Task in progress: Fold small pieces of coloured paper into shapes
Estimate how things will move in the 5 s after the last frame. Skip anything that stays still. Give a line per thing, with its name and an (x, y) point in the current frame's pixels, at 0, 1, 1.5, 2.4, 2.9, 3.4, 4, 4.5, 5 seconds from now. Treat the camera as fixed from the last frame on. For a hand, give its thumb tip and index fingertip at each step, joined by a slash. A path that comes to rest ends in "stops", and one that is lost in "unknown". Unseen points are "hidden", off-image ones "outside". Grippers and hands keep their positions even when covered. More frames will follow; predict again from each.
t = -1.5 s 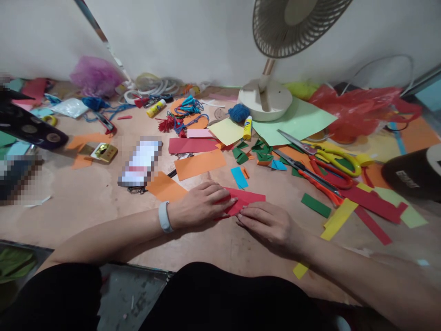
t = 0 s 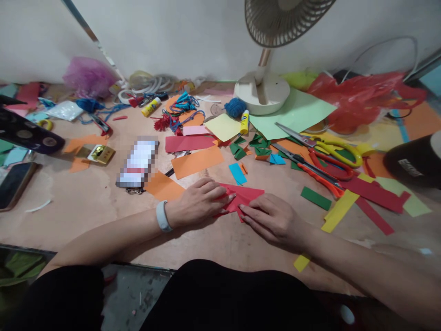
left hand: (225, 211)/(233, 198) (226, 212)/(234, 198) (244, 198)/(237, 158) (234, 240)/(245, 195) (234, 245)/(244, 196) (232, 245)/(242, 199) (255, 198)/(225, 191) (237, 183)/(217, 178) (233, 208)/(229, 191)
right hand: (248, 218)/(241, 212) (245, 225)/(238, 214) (245, 223)/(237, 214) (246, 224)/(237, 215) (233, 230)/(239, 193) (250, 235)/(255, 200) (249, 235)/(253, 200) (250, 233)/(254, 199) (253, 214)/(256, 199)

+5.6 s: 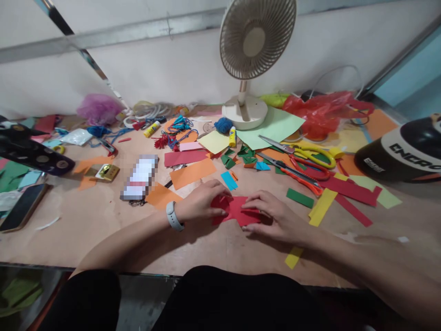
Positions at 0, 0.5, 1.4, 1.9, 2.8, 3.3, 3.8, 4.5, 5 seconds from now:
red folded paper: (235, 209) (238, 205) (238, 204) (239, 205) (240, 198) (240, 200) (238, 200) (241, 198) (241, 197)
left hand: (228, 213)/(231, 199) (230, 212)/(234, 211) (234, 216)/(236, 208) (231, 219)/(237, 212) (228, 206)/(238, 201) (230, 207)/(238, 202) (232, 199)/(236, 197) (237, 202)/(237, 195) (235, 198)/(235, 194)
right hand: (246, 228)/(242, 211) (250, 223)/(242, 213) (241, 206)/(246, 208) (241, 203)/(248, 205) (240, 190)/(249, 193) (240, 191)/(248, 193) (240, 191)/(247, 193) stops

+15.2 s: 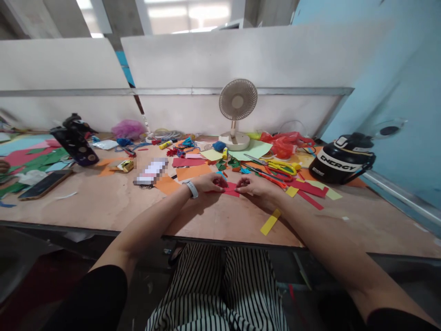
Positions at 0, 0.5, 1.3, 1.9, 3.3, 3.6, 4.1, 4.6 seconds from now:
left hand: (224, 191)/(227, 188) (222, 190)/(226, 188) (223, 189)/(231, 187) (223, 196)/(227, 194) (221, 195)/(223, 197) (222, 194)/(225, 196) stops
right hand: (234, 190)/(237, 189) (237, 190)/(237, 189) (237, 188)/(237, 187) (234, 189)/(237, 188) (234, 189)/(238, 189) (234, 189)/(238, 188) (255, 171)/(256, 169) (261, 174)/(263, 173)

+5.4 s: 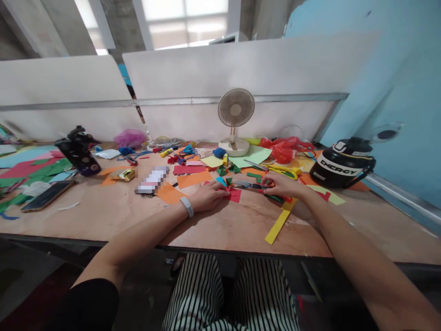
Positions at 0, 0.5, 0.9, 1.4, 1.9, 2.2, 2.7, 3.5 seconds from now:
red-orange handled scissors: (262, 188) (261, 186) (242, 180) (252, 187) (249, 187) (248, 189) (247, 191) (250, 187)
left hand: (224, 196)/(230, 196) (226, 197)/(230, 196) (227, 198)/(229, 197) (227, 193)/(231, 190) (221, 194)/(229, 191) (220, 197)/(230, 193) (221, 207)/(231, 193) (222, 210)/(232, 192)
right hand: (264, 191)/(263, 187) (255, 184)/(251, 186) (235, 185)/(232, 179) (252, 181)/(260, 189) (250, 183)/(258, 189) (249, 185)/(257, 191) (247, 187)/(255, 192) (248, 183)/(257, 189)

